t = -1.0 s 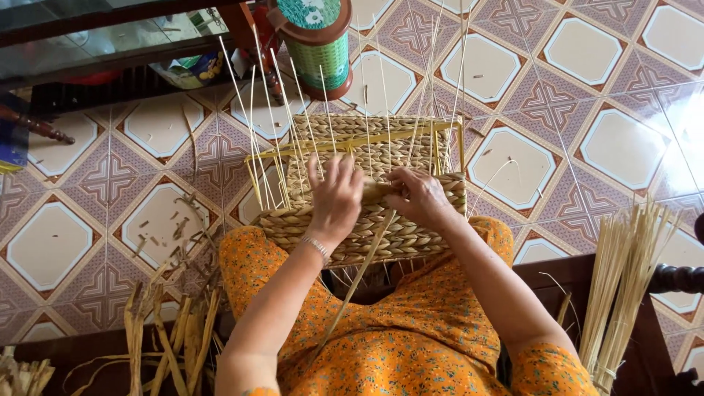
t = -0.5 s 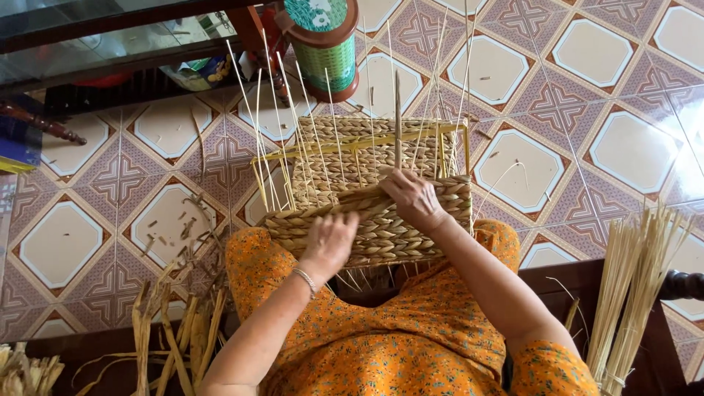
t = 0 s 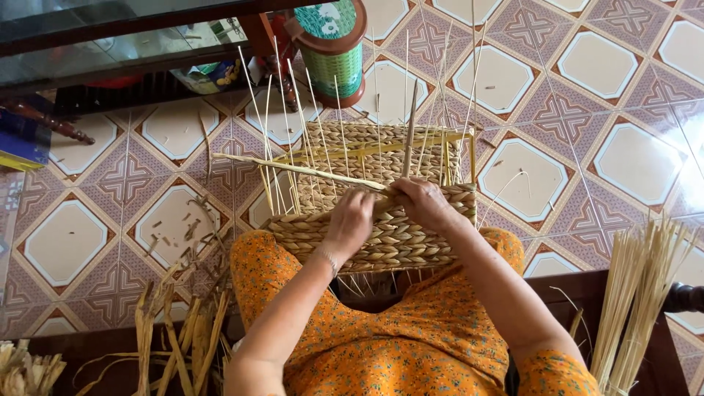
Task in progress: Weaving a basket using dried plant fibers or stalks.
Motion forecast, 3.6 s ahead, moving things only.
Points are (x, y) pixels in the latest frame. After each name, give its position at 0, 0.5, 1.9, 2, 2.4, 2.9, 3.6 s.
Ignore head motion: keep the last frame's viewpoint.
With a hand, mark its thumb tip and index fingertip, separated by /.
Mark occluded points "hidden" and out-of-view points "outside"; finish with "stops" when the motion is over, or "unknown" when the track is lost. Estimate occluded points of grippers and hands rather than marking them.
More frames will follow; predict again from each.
dried fiber strand: (303, 172) (304, 192) (297, 230) (365, 187) (355, 229) (353, 237) (343, 237)
left hand: (369, 199)/(374, 194) (380, 207)/(380, 208) (358, 194)/(358, 187) (361, 189)/(358, 176) (370, 198)/(370, 194) (366, 191)/(366, 187) (352, 205)/(347, 207)
right hand: (395, 194)/(395, 191) (388, 193)/(386, 191) (374, 202)/(377, 199) (377, 196)/(382, 196) (382, 187)/(388, 179) (379, 194)/(379, 195) (367, 198)/(368, 187)

